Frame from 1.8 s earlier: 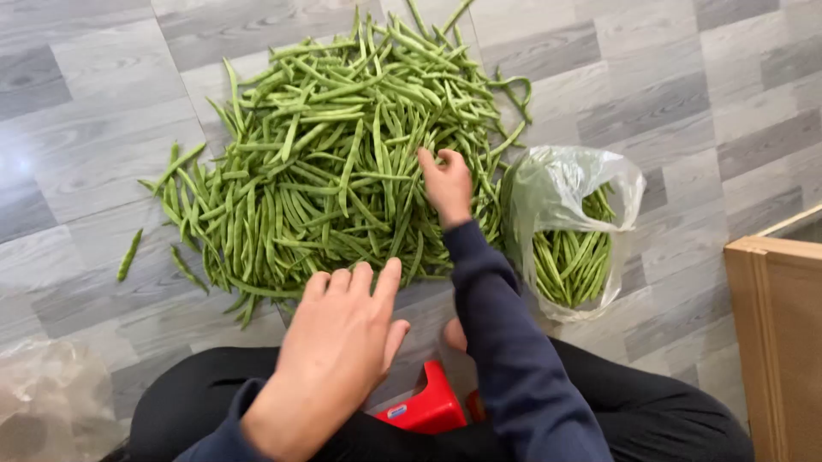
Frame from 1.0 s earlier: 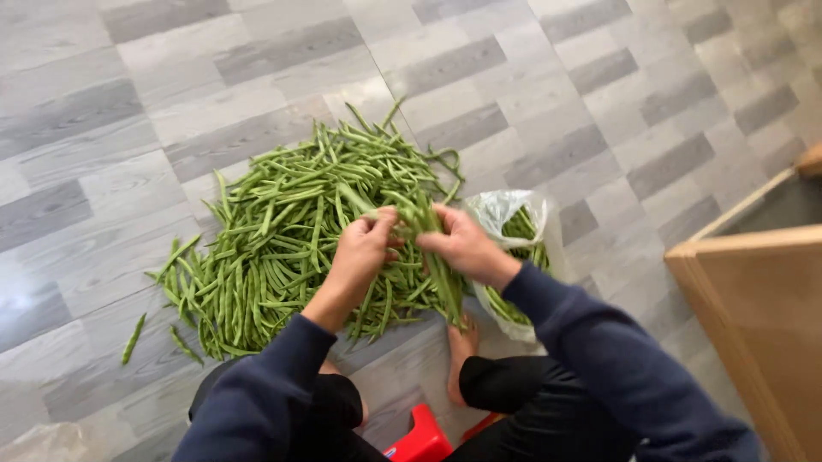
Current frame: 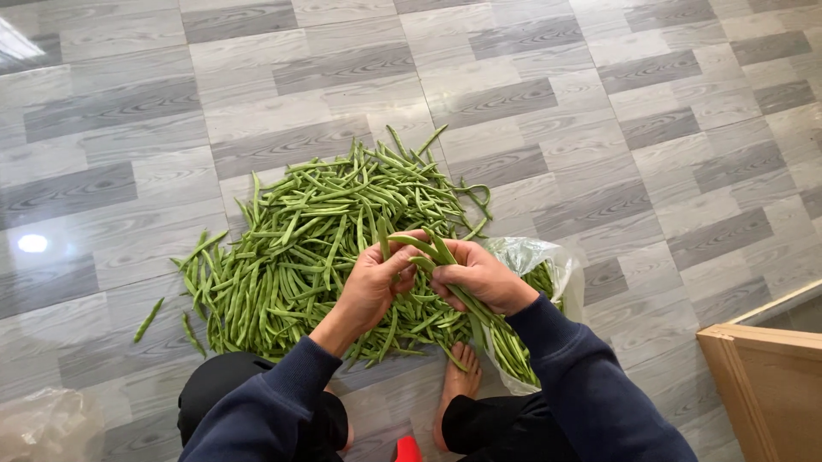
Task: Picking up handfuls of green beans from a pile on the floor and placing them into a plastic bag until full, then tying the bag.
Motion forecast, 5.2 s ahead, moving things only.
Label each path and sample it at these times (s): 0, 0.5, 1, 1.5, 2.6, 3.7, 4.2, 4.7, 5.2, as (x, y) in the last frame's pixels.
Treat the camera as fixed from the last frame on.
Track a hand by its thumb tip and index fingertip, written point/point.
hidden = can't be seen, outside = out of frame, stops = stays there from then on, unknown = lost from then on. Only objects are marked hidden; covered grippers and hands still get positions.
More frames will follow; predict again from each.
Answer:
bunch of green beans: (434, 257) (449, 258) (449, 255) (475, 265) (445, 257) (442, 269) (429, 262) (443, 265) (428, 268)
left hand: (414, 249)/(425, 232) (361, 204)/(378, 197) (369, 213)/(388, 205) (441, 279)/(460, 248) (396, 232)/(408, 221) (406, 241)/(416, 238) (415, 249)/(415, 254) (455, 295)/(441, 269) (459, 273)/(451, 258)
right hand: (427, 276)/(426, 268) (447, 279)/(442, 274) (428, 264)/(433, 260) (453, 266)/(465, 280) (445, 253)/(435, 254) (467, 228)/(444, 240) (441, 269)/(441, 266) (431, 273)/(435, 267) (466, 233)/(429, 255)

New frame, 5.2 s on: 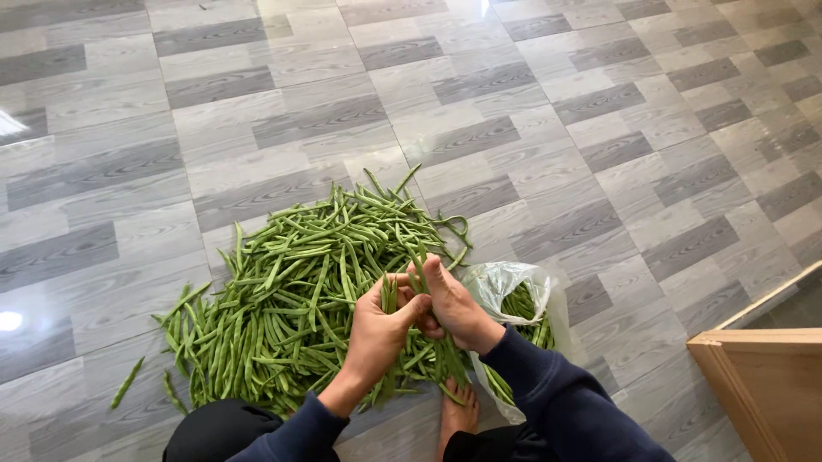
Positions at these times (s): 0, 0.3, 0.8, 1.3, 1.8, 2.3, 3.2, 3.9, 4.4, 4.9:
bunch of green beans: (405, 295) (389, 297) (396, 295) (373, 285) (376, 291) (388, 303) (420, 330) (403, 334) (358, 376) (330, 322)
left hand: (434, 296)/(425, 283) (388, 279)/(387, 292) (427, 293)/(421, 296) (394, 274)/(402, 274) (405, 276)/(408, 273) (418, 295)/(418, 297) (450, 322)/(444, 324) (432, 322)/(417, 314) (407, 347)/(395, 359) (349, 299)/(343, 308)
right hand: (437, 258)/(405, 283) (412, 271)/(417, 296) (440, 263)/(404, 310) (409, 296)/(402, 318) (411, 313)/(425, 353) (414, 311)/(433, 325) (479, 229)/(462, 243) (417, 305)/(419, 299) (350, 331)/(333, 322) (335, 367)/(322, 320)

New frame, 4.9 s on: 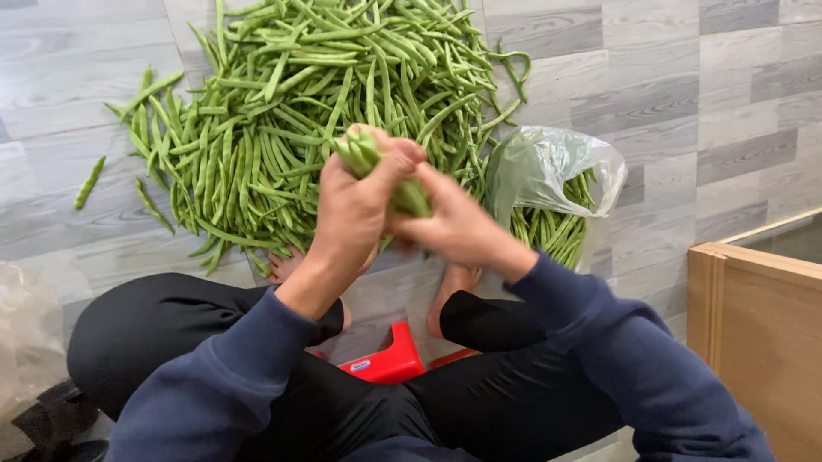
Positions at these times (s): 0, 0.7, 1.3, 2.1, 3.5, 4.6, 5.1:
bunch of green beans: (381, 173) (314, 255) (339, 264) (309, 245) (316, 246) (326, 250) (313, 249)
left hand: (419, 147)/(405, 157) (342, 210)/(341, 224) (360, 246)/(364, 237) (342, 231)/(341, 229) (343, 223)/(336, 222) (356, 232)/(339, 225) (330, 220)/(323, 225)
right hand: (380, 232)/(367, 167) (401, 196)/(408, 204) (367, 271)/(372, 242) (384, 277)/(380, 269) (354, 257)/(346, 248) (330, 200)/(331, 199) (367, 209)/(364, 189)

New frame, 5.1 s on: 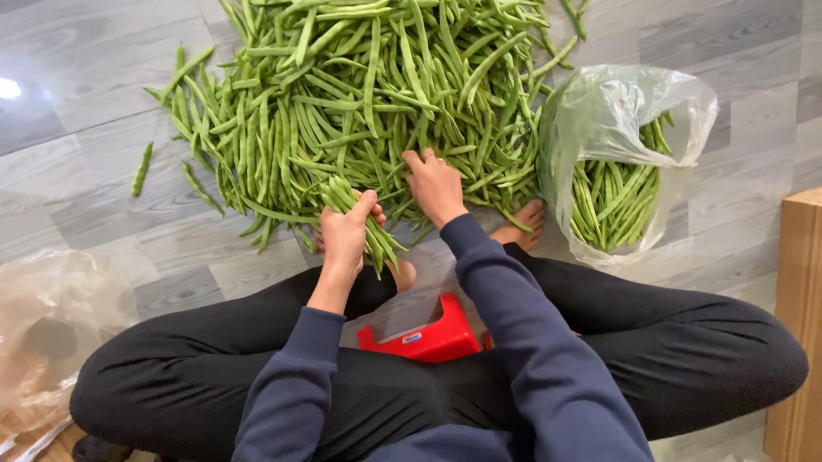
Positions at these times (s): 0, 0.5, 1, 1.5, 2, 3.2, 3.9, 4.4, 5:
bunch of green beans: (360, 222) (363, 220) (359, 210) (358, 216) (358, 205) (396, 247) (338, 198) (361, 201) (381, 210)
left hand: (375, 191)/(368, 197) (367, 176)/(371, 183) (374, 184)/(360, 180) (363, 198)/(349, 187) (376, 181)/(364, 175) (425, 234)/(414, 217) (354, 177)/(350, 180) (381, 182)/(372, 177) (407, 194)/(404, 186)
right hand: (411, 177)/(406, 155) (368, 212)/(370, 205) (400, 245)/(393, 236) (402, 194)/(413, 194) (387, 200)/(396, 221) (392, 207)/(374, 177) (423, 189)/(427, 163) (430, 164)/(453, 183) (408, 213)/(428, 228)

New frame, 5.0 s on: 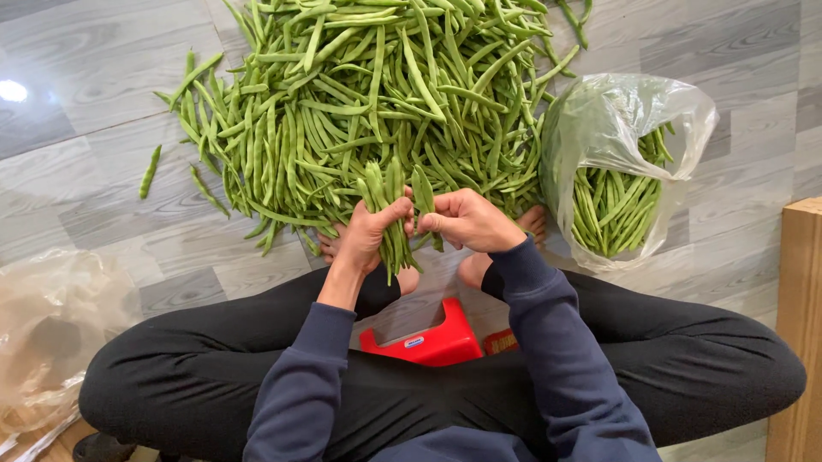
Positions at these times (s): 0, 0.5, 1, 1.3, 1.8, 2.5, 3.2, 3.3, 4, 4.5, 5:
bunch of green beans: (385, 216) (379, 208) (370, 208) (363, 212) (386, 217) (421, 226) (403, 216) (396, 213) (416, 250) (412, 245) (417, 231)
left hand: (412, 201)/(408, 193) (397, 188)/(402, 186) (393, 199)/(385, 193) (380, 198)/(372, 196) (409, 199)/(401, 194) (458, 226)/(444, 203) (431, 222)/(420, 217) (431, 216)/(421, 207) (454, 286)/(447, 247) (443, 257)/(436, 235) (447, 235)/(433, 214)
right hand: (412, 219)/(432, 234) (432, 188)/(424, 198) (430, 171)/(404, 143) (396, 140)/(400, 105) (484, 158)/(473, 160) (459, 185)/(452, 186) (409, 240)/(412, 242) (406, 235)/(416, 243) (436, 261)/(457, 251) (435, 227)/(454, 232) (436, 196)/(436, 202)

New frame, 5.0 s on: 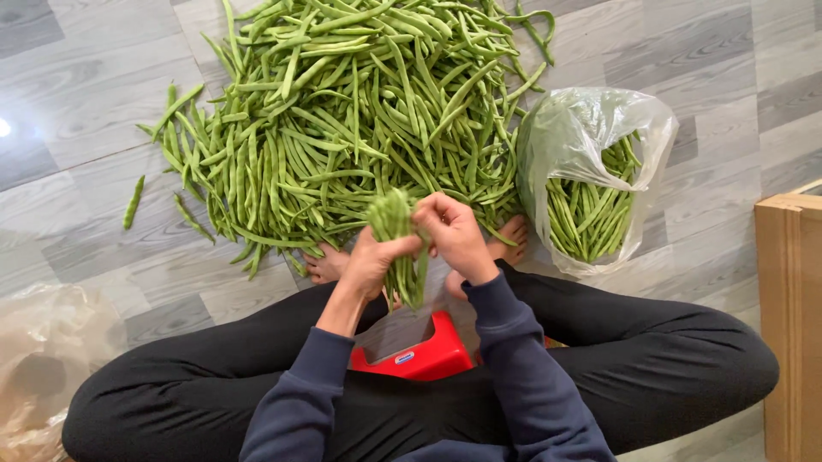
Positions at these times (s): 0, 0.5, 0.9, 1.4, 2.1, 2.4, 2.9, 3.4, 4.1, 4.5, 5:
bunch of green beans: (398, 244) (343, 220) (300, 242) (387, 247) (379, 251) (353, 235) (421, 258) (372, 235) (385, 234) (397, 242) (383, 237)
left hand: (428, 246)/(413, 227) (351, 204)/(358, 182) (321, 229)/(309, 214) (408, 233)/(403, 217) (389, 239)/(383, 218) (364, 220)/(367, 213) (434, 247)/(434, 233) (397, 238)/(387, 223) (405, 225)/(397, 218) (409, 243)/(410, 221) (386, 238)/(381, 202)
right hand: (414, 209)/(415, 215) (375, 252)/(366, 249) (418, 189)/(426, 178) (448, 225)/(437, 216) (402, 242)/(378, 221) (404, 193)/(419, 160) (440, 249)/(424, 242) (398, 253)/(399, 215) (442, 246)/(428, 221) (438, 272)/(432, 275) (438, 285)/(432, 287)

